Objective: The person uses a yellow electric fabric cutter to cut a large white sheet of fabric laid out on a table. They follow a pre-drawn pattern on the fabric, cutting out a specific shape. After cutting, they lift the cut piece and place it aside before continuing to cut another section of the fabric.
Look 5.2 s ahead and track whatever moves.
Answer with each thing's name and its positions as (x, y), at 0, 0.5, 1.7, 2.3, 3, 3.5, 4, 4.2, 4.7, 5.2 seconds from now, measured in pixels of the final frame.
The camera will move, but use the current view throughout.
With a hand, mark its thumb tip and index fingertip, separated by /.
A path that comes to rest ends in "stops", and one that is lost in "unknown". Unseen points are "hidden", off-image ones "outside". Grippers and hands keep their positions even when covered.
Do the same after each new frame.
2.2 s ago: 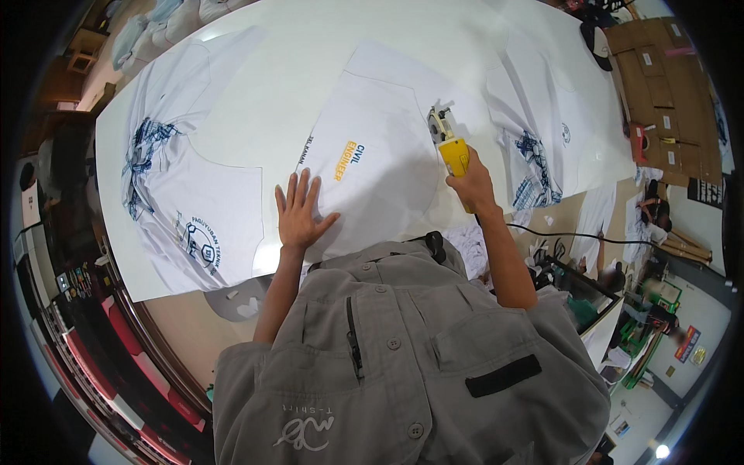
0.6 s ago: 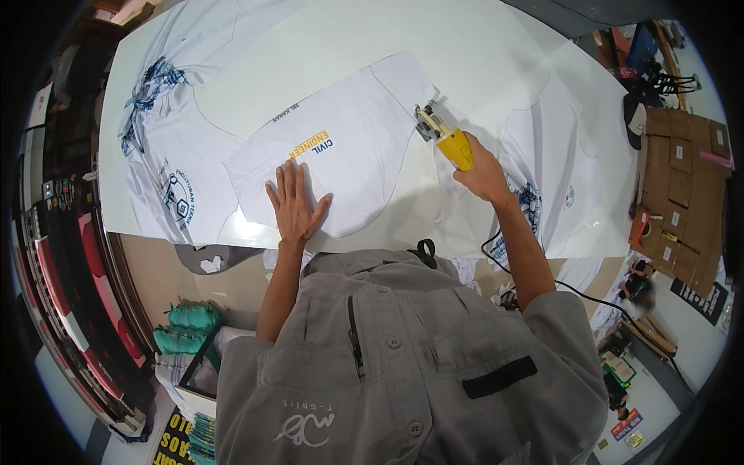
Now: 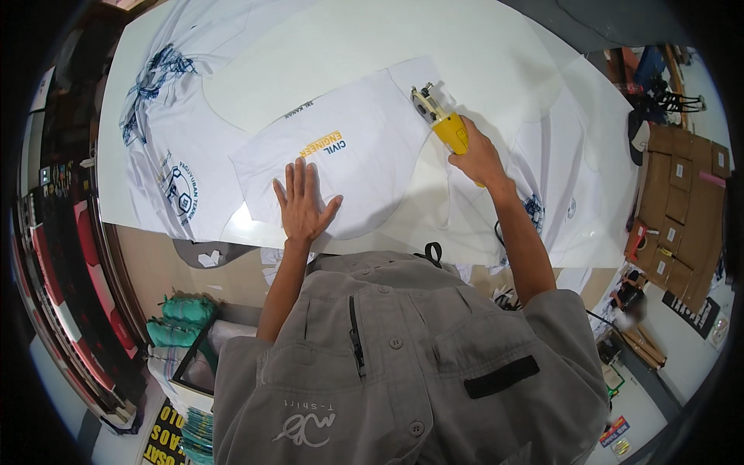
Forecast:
yellow electric fabric cutter: (448, 129) (430, 103) (506, 266) (461, 170) (472, 142) stops
white sleeve piece with Civil Engineer print: (334, 153) (336, 157) (339, 145) (339, 142) (420, 271) hidden hidden hidden hidden hidden
white shirt panel with blue print and small logo: (553, 186) (553, 186) (553, 186) (553, 186) (553, 186) (537, 193) (524, 222) (515, 225) (562, 251) hidden
plain white fabric offcut: (465, 195) (465, 195) (471, 140) hidden hidden hidden hidden hidden hidden hidden
left hand: (339, 199)/(308, 165) (341, 198)/(309, 166) (459, 164)/(466, 132) (333, 188)/(336, 159) (413, 264)/(421, 259) (361, 178)/(358, 167) (363, 177)/(354, 167) (362, 177)/(353, 168) (347, 184)/(339, 174) (301, 178)/(292, 163)
right hand: (454, 156)/(461, 118) (436, 132)/(444, 94) (482, 272)/(521, 258) (438, 179)/(481, 166) (431, 275)/(442, 260) (481, 245)/(485, 236) (504, 242)/(496, 236) (487, 253)/(481, 248) (571, 270)/(571, 269) (440, 278)/(439, 272)

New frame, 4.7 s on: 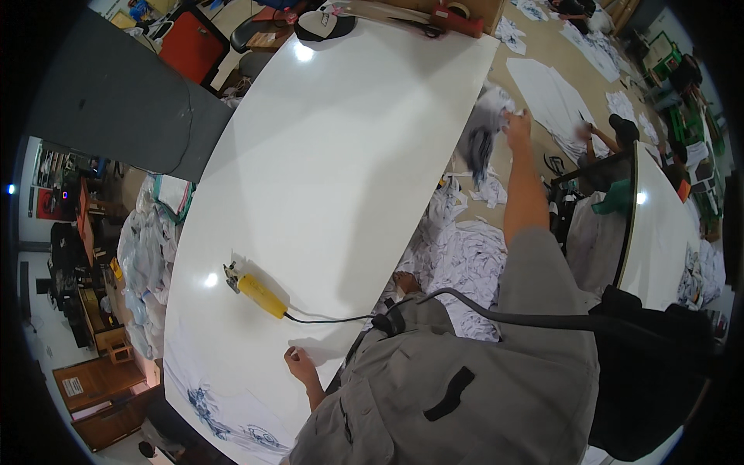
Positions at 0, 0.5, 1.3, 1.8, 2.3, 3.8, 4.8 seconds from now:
yellow electric fabric cutter: (257, 292) (257, 292) (269, 265) (273, 263) (252, 282) (271, 285) (268, 310)
large white fabric with blue crane print and crest: (215, 416) (215, 416) (206, 418) (201, 371) (180, 354) (211, 333) (189, 335)
white fabric section with 131 badge: hidden hidden hidden (197, 333) (174, 293) (175, 284) hidden
left hand: (299, 342)/(294, 341) (285, 362)/(274, 361) (270, 359)/(273, 360) (201, 268)/(196, 277) (227, 299)/(215, 300) (224, 282)/(214, 288) (278, 319)/(263, 316)
right hand: (518, 117)/(522, 113) (469, 281)/(466, 276) (294, 249)/(297, 221) (317, 256)/(321, 239) (297, 268)/(309, 261) (324, 272)/(334, 251) (315, 301)/(318, 269)

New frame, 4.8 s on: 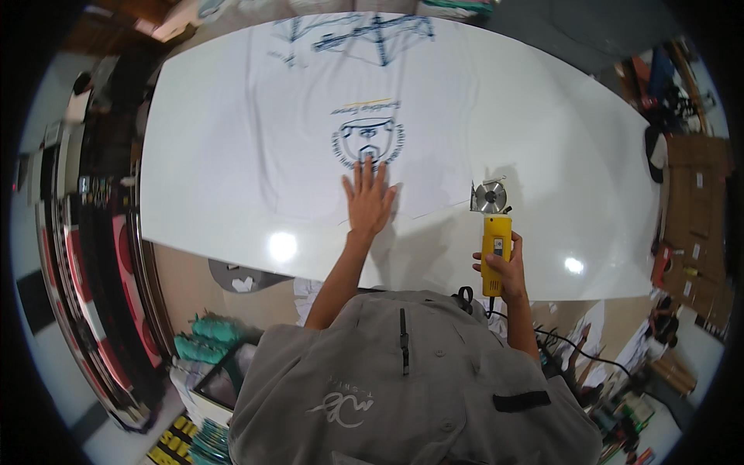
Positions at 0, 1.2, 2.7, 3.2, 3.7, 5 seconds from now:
yellow electric fabric cutter: (496, 236) (450, 175) (385, 311) (390, 295) (386, 256) (350, 208)
large white fabric with blue crane print and crest: (355, 93) (362, 83) hidden (413, 131) (411, 131) (422, 128)
left hand: (392, 187)/(379, 162) (259, 174)/(236, 156) unknown
right hand: (486, 256)/(501, 232) (438, 187)/(445, 166) (379, 332)/(402, 309) (386, 317)/(405, 289) (387, 284)/(402, 245) (355, 239)/(363, 192)

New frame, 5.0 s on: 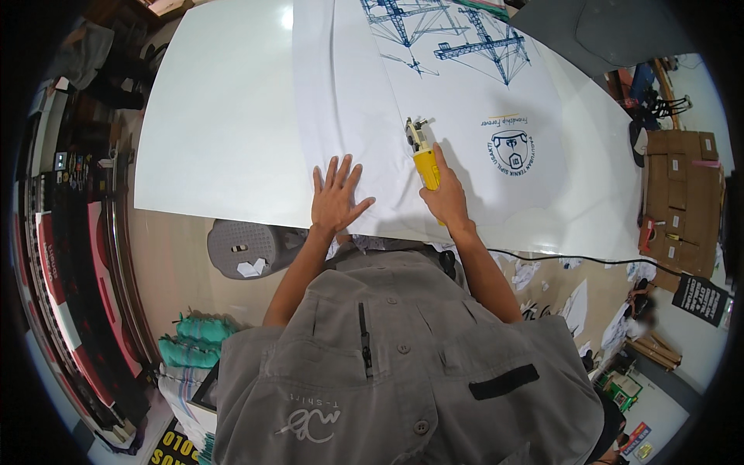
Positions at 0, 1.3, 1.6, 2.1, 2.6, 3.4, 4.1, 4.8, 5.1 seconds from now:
yellow electric fabric cutter: (424, 160) (374, 14) outside (387, 9) (493, 189) (571, 287) (496, 270) (537, 249) (577, 177)
large white fabric with blue crane print and crest: (453, 105) (459, 97) (462, 99) (457, 98) (457, 98) (480, 148) (477, 174) (460, 198) (479, 169)
white fabric section with 131 badge: hidden hidden hidden hidden hidden (476, 47) (497, 84) (409, 85) (412, 65)
left hand: (372, 199)/(356, 165) (375, 216)/(363, 182) (376, 221)/(364, 188) (372, 217)/(361, 188) (269, 196)/(247, 177) (523, 296)/(525, 276) (325, 103)/(310, 82) (436, 98)/(437, 75) (441, 66)/(429, 43)
right hand: (427, 192)/(439, 144) (373, 28)/outside (360, 1)/outside (382, 20)/outside (484, 213)/(507, 179) (559, 296)/(583, 279) (483, 281)/(513, 263) (533, 244)/(548, 257) (572, 174)/(583, 177)

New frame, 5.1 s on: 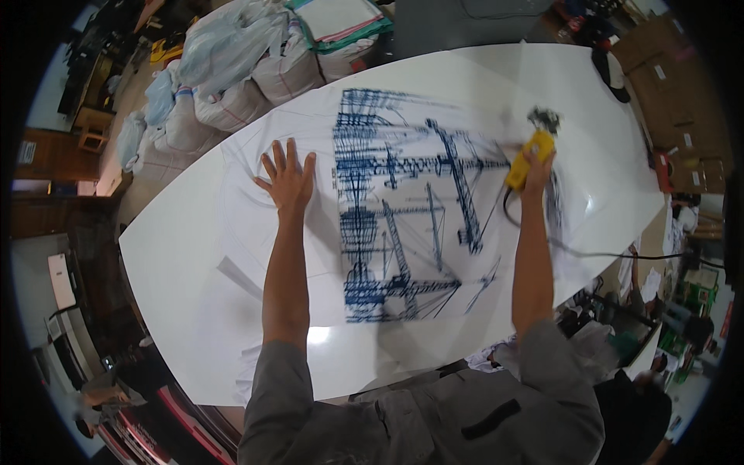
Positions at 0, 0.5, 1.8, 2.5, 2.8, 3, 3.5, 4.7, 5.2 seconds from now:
yellow electric fabric cutter: (535, 149) (507, 184) (405, 349) (392, 325) (385, 305) (377, 292) (361, 253) (309, 133) (304, 94)
large white fabric with blue crane print and crest: (430, 209) (430, 182) (434, 170) stops
white fabric section with 131 badge: (288, 180) (279, 194) (277, 218) (280, 217) (282, 215) (282, 215) (287, 211) (299, 212) (293, 216)
left hand: (312, 158)/(289, 142) (273, 275)/(244, 265) (365, 334)/(365, 314) (364, 335)/(367, 316) (365, 335)/(368, 317) (365, 336)/(367, 319) (368, 333)/(368, 320) (374, 332)/(370, 327) (341, 299)/(313, 280)
right hand: (527, 153)/(542, 143) (498, 200)/(524, 164) (409, 369)/(414, 339) (397, 347)/(402, 313) (393, 330)/(395, 290) (386, 316)/(386, 278) (372, 282)/(368, 235) (317, 157)/(314, 109) (301, 113)/(308, 68)

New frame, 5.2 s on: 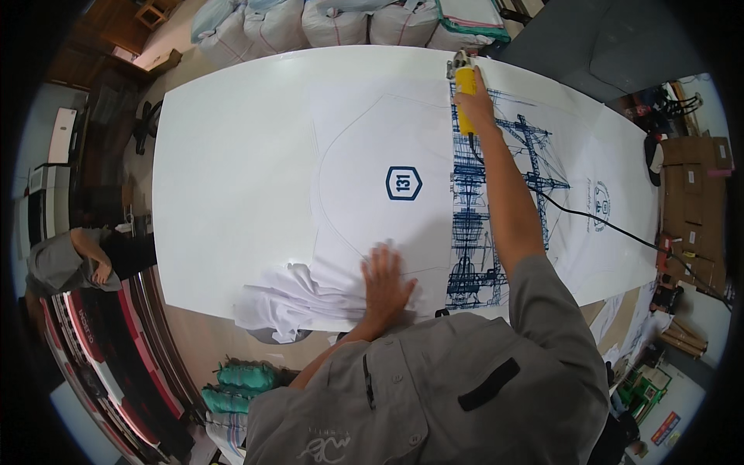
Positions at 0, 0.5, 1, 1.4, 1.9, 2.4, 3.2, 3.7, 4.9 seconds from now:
yellow electric fabric cutter: (465, 86) (470, 226) (445, 257) (434, 243) (422, 230) (408, 197) (421, 162) (405, 153) (318, 131)
white fabric section with 131 badge: (402, 184) (317, 213) (305, 225) (306, 223) (308, 222) (310, 222) (311, 230) (313, 230) (328, 230)
left hand: (414, 278)/(396, 251) (258, 267)/(251, 230) (378, 251)/(369, 227) (390, 250)/(380, 227) (392, 250)/(382, 227) (393, 251)/(383, 228) (415, 238)/(408, 217) (416, 237)/(409, 218) (423, 237)/(415, 216)
right hand: (456, 101)/(479, 67) (473, 255)/(483, 204) (457, 282)/(453, 244) (449, 267)/(440, 230) (435, 257)/(429, 215) (416, 221)/(412, 176) (451, 174)/(415, 144) (438, 166)/(399, 138) (351, 128)/(305, 122)

